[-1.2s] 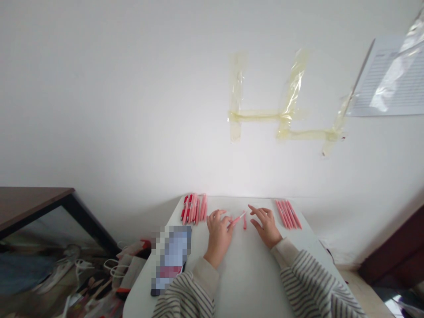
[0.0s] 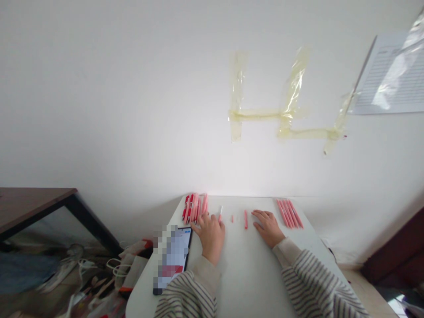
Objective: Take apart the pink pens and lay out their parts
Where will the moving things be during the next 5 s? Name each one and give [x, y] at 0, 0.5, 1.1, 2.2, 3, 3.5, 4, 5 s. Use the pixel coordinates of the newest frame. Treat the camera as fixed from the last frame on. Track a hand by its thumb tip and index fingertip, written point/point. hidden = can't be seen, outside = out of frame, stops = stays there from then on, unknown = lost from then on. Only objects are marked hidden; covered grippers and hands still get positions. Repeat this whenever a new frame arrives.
left hand: [218, 222]/[215, 221] [228, 222]/[227, 218] [232, 222]/[230, 220] [228, 220]/[227, 219] [228, 220]/[228, 220] [227, 221]/[228, 219] [228, 221]/[229, 219] [233, 220]/[234, 219]
right hand: [256, 222]/[251, 213] [256, 222]/[251, 213] [255, 222]/[250, 214] [244, 215]/[239, 215] [242, 218]/[238, 218] [244, 214]/[241, 214] [247, 215]/[245, 215] [247, 218]/[245, 218]

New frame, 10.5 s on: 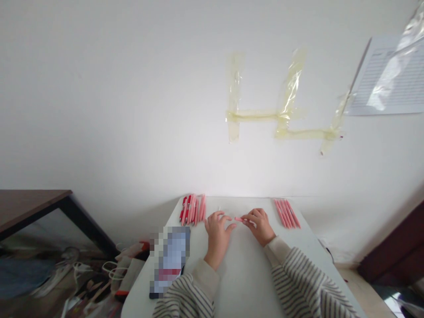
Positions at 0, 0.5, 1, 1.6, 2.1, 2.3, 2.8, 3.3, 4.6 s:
pink upper pen barrel: [242, 219] [243, 216] [249, 214] [248, 214] [249, 213] [249, 214] [250, 212] [245, 215] [245, 216]
left hand: [233, 225]/[232, 220] [227, 224]/[227, 222] [224, 226]/[222, 218] [223, 227]/[221, 218] [222, 226]/[220, 218] [222, 226]/[220, 218] [221, 226]/[220, 218] [219, 225]/[217, 219] [217, 220]/[219, 219]
right hand: [243, 220]/[240, 218] [245, 218]/[242, 217] [249, 214]/[248, 215] [249, 214]/[248, 212] [251, 213]/[250, 211] [250, 214]/[249, 212] [251, 213]/[251, 210] [247, 217]/[243, 214] [250, 217]/[247, 215]

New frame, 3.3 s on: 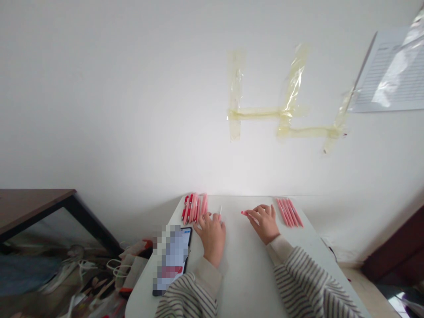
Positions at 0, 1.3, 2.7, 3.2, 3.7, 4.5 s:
pink lower pen barrel with white refill: [220, 215] [223, 216] [229, 218] [229, 219] stops
left hand: [221, 223]/[219, 218] [219, 219]/[221, 218] [226, 220]/[228, 218] [226, 219]/[228, 218] [227, 220]/[230, 219] [229, 221]/[231, 220]

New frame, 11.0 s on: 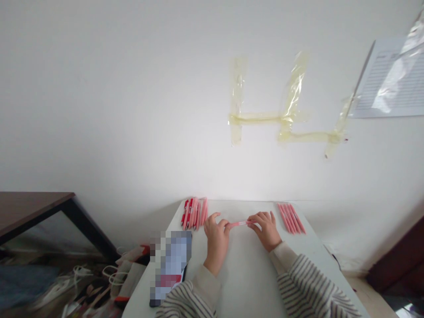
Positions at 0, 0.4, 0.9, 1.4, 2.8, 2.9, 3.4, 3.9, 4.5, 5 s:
pink lower pen barrel with white refill: [231, 225] [232, 226] [232, 225] [232, 226] [241, 229] [251, 231] [259, 233] [256, 232] stops
pink upper pen barrel: [244, 223] [245, 224] [246, 222] [245, 222] [254, 219] [260, 219] [267, 220] [266, 221] stops
left hand: [230, 224]/[229, 225] [230, 224]/[230, 225] [228, 225]/[230, 224] [228, 225]/[230, 227] [238, 230]/[237, 229] [239, 233]/[238, 228] [238, 238]/[240, 229] stops
right hand: [248, 223]/[247, 221] [249, 223]/[247, 223] [251, 221]/[249, 222] [251, 222]/[249, 221] [262, 212]/[261, 212] [265, 210]/[264, 210] [273, 206]/[267, 209] [276, 206]/[271, 218] [272, 208]/[272, 220] [270, 208]/[270, 219]

